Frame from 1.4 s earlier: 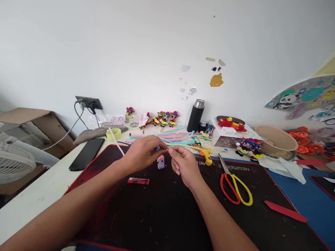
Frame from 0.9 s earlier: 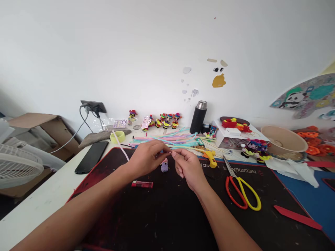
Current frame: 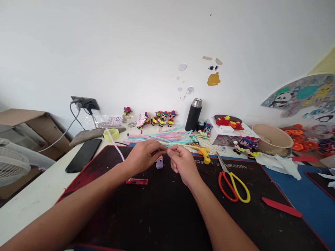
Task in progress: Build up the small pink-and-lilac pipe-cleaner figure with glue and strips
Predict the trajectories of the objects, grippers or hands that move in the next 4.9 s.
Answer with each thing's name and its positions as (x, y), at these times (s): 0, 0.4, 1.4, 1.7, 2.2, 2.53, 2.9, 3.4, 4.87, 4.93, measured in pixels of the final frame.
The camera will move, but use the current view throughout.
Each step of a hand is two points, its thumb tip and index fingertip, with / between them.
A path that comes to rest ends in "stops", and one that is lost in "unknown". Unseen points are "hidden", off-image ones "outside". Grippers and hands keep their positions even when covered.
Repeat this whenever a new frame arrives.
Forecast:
left hand: (165, 150)/(166, 150) (165, 149)/(166, 150) (158, 145)/(165, 135) (163, 150)/(167, 149) (163, 148)/(165, 149) (164, 146)/(163, 146) (168, 149)/(165, 149) (164, 151)/(159, 150) (168, 150)/(163, 150) (168, 148)/(163, 148)
right hand: (166, 148)/(168, 152) (166, 148)/(167, 151) (169, 146)/(169, 149) (168, 147)/(168, 150) (166, 148)/(166, 151) (171, 146)/(169, 148) (169, 147)/(167, 150) (167, 149)/(167, 151) (173, 145)/(173, 149) (174, 144)/(173, 149)

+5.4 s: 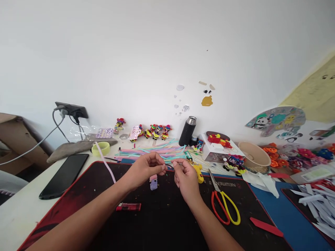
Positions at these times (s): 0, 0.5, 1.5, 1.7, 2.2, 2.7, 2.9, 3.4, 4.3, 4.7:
small thin pipe-cleaner piece: (169, 166) (174, 168) (172, 170) (171, 170) (170, 171) (169, 171) (170, 171) (167, 174) stops
left hand: (170, 168)/(163, 165) (175, 171)/(169, 168) (175, 172)/(170, 170) (175, 172)/(169, 170) (174, 172)/(169, 170) (173, 172)/(168, 171) (171, 172)/(168, 172) (167, 172)/(166, 174) (175, 173)/(167, 177) (172, 173)/(166, 175)
right hand: (173, 161)/(171, 164) (178, 164)/(175, 167) (172, 170)/(169, 170) (171, 171)/(169, 170) (171, 171)/(169, 172) (171, 171)/(169, 172) (170, 172)/(168, 173) (168, 174)/(165, 174) stops

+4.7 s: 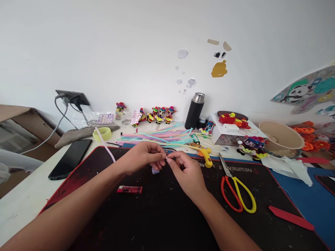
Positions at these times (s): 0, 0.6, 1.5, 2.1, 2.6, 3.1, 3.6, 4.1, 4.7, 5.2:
left hand: (172, 157)/(165, 160) (172, 159)/(166, 161) (171, 157)/(165, 162) (175, 161)/(173, 158) (175, 162)/(178, 157) stops

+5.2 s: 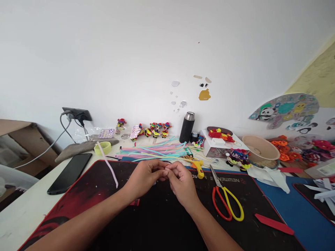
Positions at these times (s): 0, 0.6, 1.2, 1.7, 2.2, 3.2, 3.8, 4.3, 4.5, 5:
small thin pipe-cleaner piece: (166, 169) (169, 167) (168, 163) (166, 162) (166, 162) (168, 167) (171, 179) (173, 184) (174, 185) (174, 188)
left hand: (170, 171)/(171, 170) (167, 170)/(172, 168) (165, 166)/(167, 167) (163, 163)/(160, 169) (164, 158)/(158, 169) (170, 166)/(165, 171) (176, 179)/(170, 185) (176, 183)/(172, 189) (177, 186)/(173, 191) (177, 190)/(172, 190)
right hand: (165, 168)/(168, 172) (170, 165)/(169, 171) (169, 163)/(164, 170) (171, 161)/(166, 167) (170, 161)/(165, 167) (168, 163)/(166, 170) (167, 164)/(164, 171) (166, 164)/(163, 170) stops

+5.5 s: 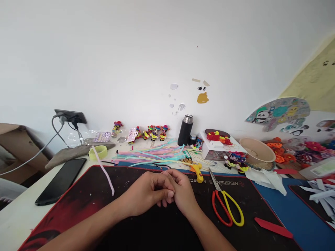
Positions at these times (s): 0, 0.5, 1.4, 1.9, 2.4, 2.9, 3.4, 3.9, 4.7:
small thin pipe-cleaner piece: (173, 192) (167, 177) (165, 169) stops
left hand: (177, 194)/(172, 197) (172, 176)/(165, 187) (168, 169)/(163, 176) (168, 170)/(162, 170) (168, 175)/(162, 176) (168, 176)/(165, 178) (168, 176)/(166, 180) (169, 177)/(166, 182) (168, 175)/(161, 174)

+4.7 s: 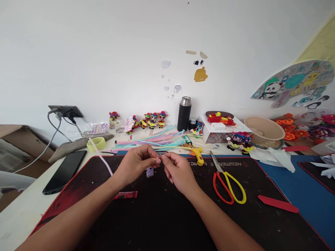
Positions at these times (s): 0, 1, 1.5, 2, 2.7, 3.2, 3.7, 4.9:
left hand: (163, 160)/(156, 160) (162, 160)/(158, 161) (160, 157)/(162, 159) (160, 157)/(160, 160) (158, 153)/(159, 153) (159, 155)/(163, 154) (160, 156)/(166, 156) (159, 157)/(162, 155)

